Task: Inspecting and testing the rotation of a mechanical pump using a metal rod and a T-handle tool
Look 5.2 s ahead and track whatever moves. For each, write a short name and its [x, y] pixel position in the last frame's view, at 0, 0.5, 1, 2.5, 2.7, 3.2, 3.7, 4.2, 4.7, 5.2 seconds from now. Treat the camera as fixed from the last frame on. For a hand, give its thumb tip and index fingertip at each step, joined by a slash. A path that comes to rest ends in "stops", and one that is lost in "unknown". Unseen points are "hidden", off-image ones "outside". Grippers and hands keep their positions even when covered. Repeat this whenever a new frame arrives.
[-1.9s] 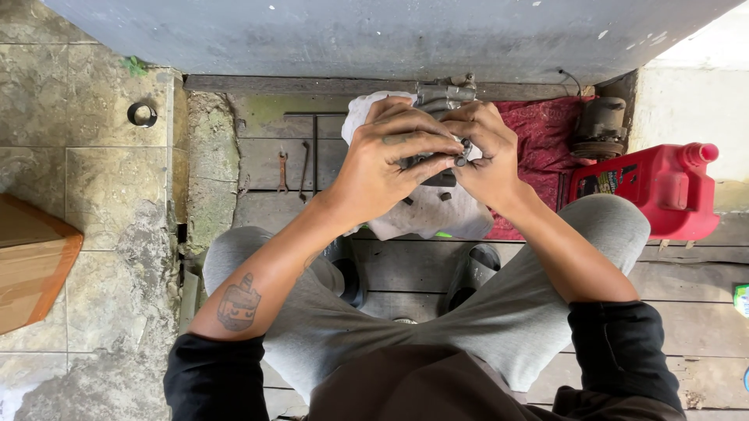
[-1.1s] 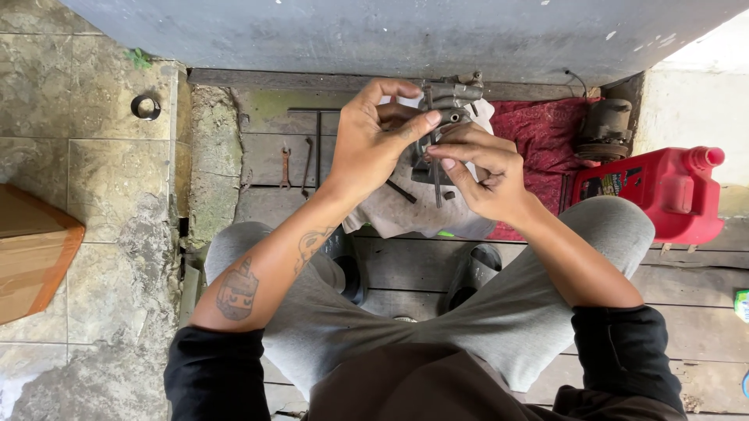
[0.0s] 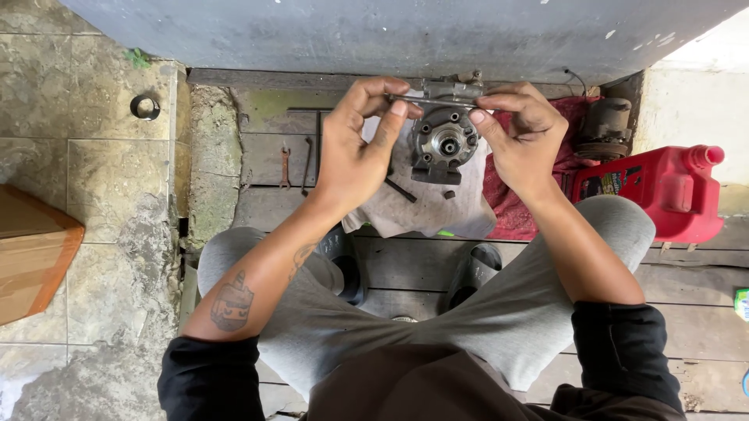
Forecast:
long thin metal bolt: [440, 103] [563, 122] hidden hidden hidden hidden hidden hidden hidden hidden
black Y-shaped socket wrench: [396, 187] [396, 187] [396, 187] [396, 187] [396, 187] [396, 187] [410, 159] [407, 155] [446, 100] [508, 69]
left hand: [406, 113]/[404, 89] [453, 146]/[445, 71] [468, 134]/[479, 81] [450, 129]/[458, 79] [454, 127]/[457, 77] [440, 125]/[458, 88] [395, 173]/[398, 146] [386, 163]/[397, 127] [420, 136]/[431, 76] [492, 121]/[500, 74]
right hand: [471, 116]/[482, 103] [526, 101]/[535, 86] unknown

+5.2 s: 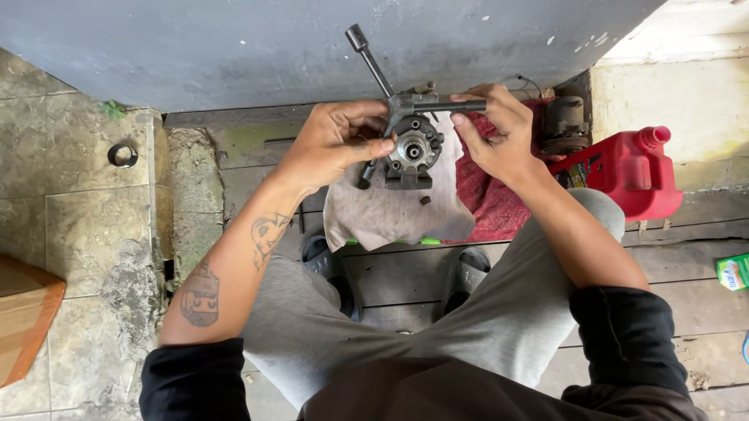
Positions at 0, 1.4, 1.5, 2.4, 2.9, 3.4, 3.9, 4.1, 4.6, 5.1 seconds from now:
black Y-shaped socket wrench: [399, 106] [477, 129] [475, 134] [461, 151] [454, 153] [454, 156] [451, 156] [448, 156] [455, 162] [455, 162]
left hand: [394, 150]/[395, 111] [379, 127]/[387, 99] [373, 127]/[380, 101] [374, 143]/[382, 122] [375, 142]/[383, 117] [403, 183]/[384, 108] [410, 182]/[412, 85] [408, 182]/[417, 89] [406, 185]/[419, 93] [399, 176]/[408, 87]
right hand: [455, 112]/[454, 95] [467, 141]/[464, 126] [467, 147]/[462, 133] [468, 158]/[451, 159] [469, 161]/[450, 157] [455, 174]/[439, 151] [450, 186]/[440, 129] [453, 188]/[436, 138] [470, 174]/[446, 147] [473, 189]/[452, 163]

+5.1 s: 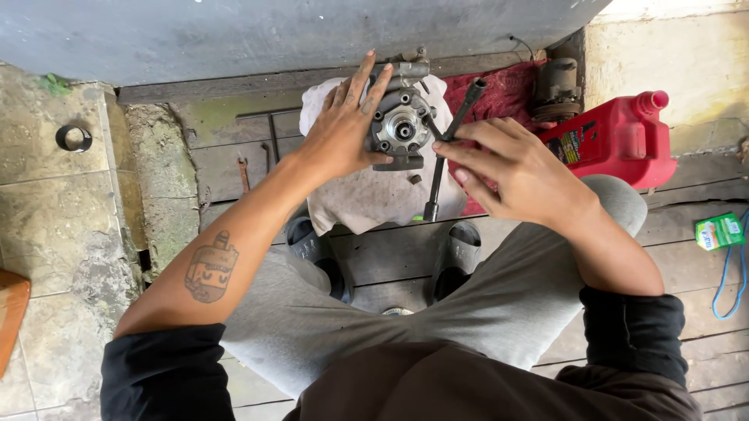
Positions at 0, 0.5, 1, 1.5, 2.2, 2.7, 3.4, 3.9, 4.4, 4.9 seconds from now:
black Y-shaped socket wrench: [444, 144] [444, 140] [443, 137] [445, 140] [437, 146] [450, 140] [449, 129] [446, 132] [448, 145] [452, 139]
left hand: [382, 159]/[387, 59] [396, 162]/[400, 66] [394, 162]/[401, 69] [393, 161]/[401, 69] [395, 157]/[402, 68] [398, 164]/[401, 73] stops
right hand: [464, 172]/[440, 146] [438, 185]/[442, 142] [469, 159]/[443, 134] [457, 172]/[440, 150] [448, 148]/[433, 151] [458, 160]/[447, 159] [449, 163]/[446, 143] [459, 143]/[442, 141] [453, 156]/[443, 163] [440, 166]/[448, 151]

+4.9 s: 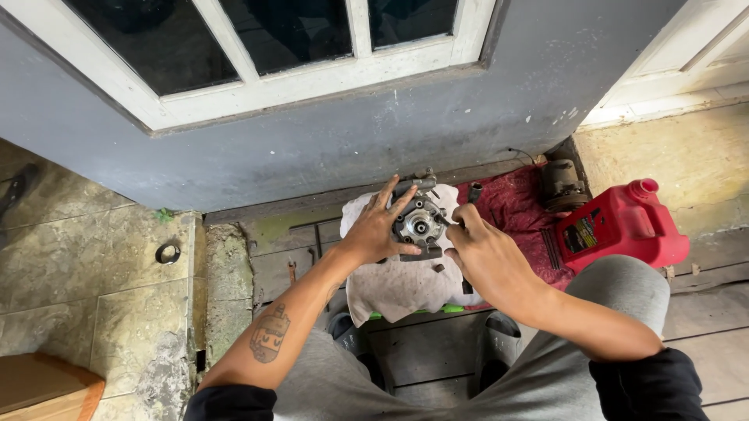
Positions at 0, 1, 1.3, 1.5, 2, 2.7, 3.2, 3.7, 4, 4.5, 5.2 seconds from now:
black Y-shaped socket wrench: [459, 230] [450, 234] [455, 231] [453, 233] [454, 219] [457, 234] [456, 231] [453, 230] [449, 228] [454, 233] [443, 226]
right hand: [453, 253]/[456, 240] [463, 231]/[448, 234] [465, 243]/[455, 245] [462, 249]/[453, 248] [453, 242]/[448, 242] [458, 235]/[454, 244] [445, 258]/[451, 238] [458, 256]/[454, 240] [468, 232]/[450, 224] [458, 232]/[452, 241] [453, 251]/[448, 234]

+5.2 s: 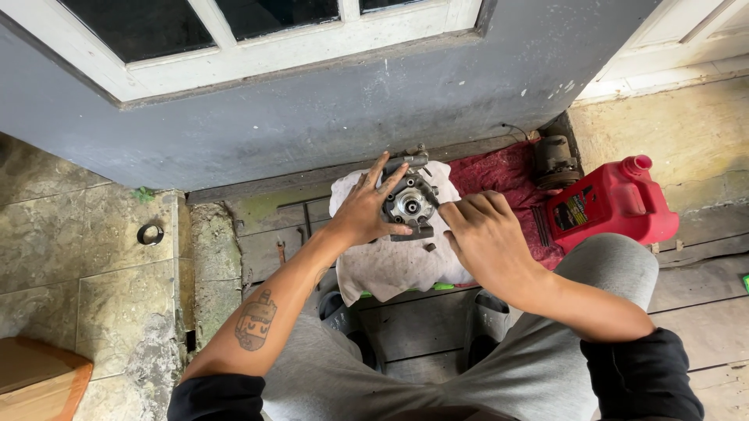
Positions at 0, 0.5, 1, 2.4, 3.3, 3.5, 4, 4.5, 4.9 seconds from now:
black Y-shaped socket wrench: [439, 205] [449, 216] [451, 213] [448, 200] [448, 210] [448, 210] [444, 205] [456, 201] [444, 197]
right hand: [448, 230]/[443, 212] [454, 215]/[448, 221] [437, 238]/[447, 219] [450, 226]/[442, 222] [445, 214]/[443, 220] [450, 212]/[447, 222] stops

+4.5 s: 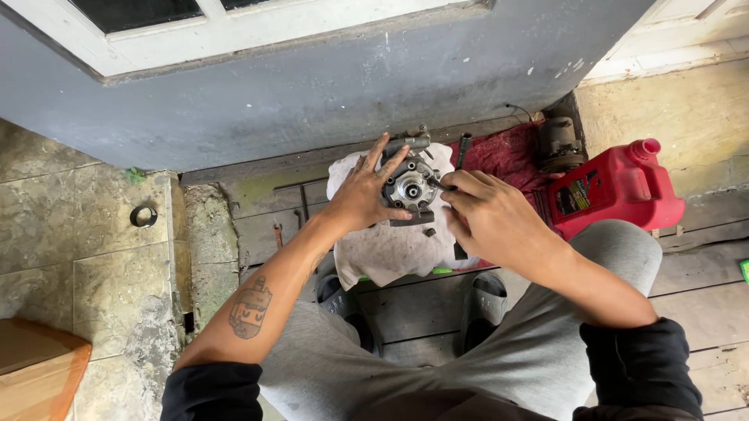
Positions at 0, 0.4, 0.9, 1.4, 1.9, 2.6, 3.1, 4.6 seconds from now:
black Y-shaped socket wrench: [456, 186] [444, 182] [450, 198] [449, 196] [446, 199] [452, 189] [446, 202] [442, 202]

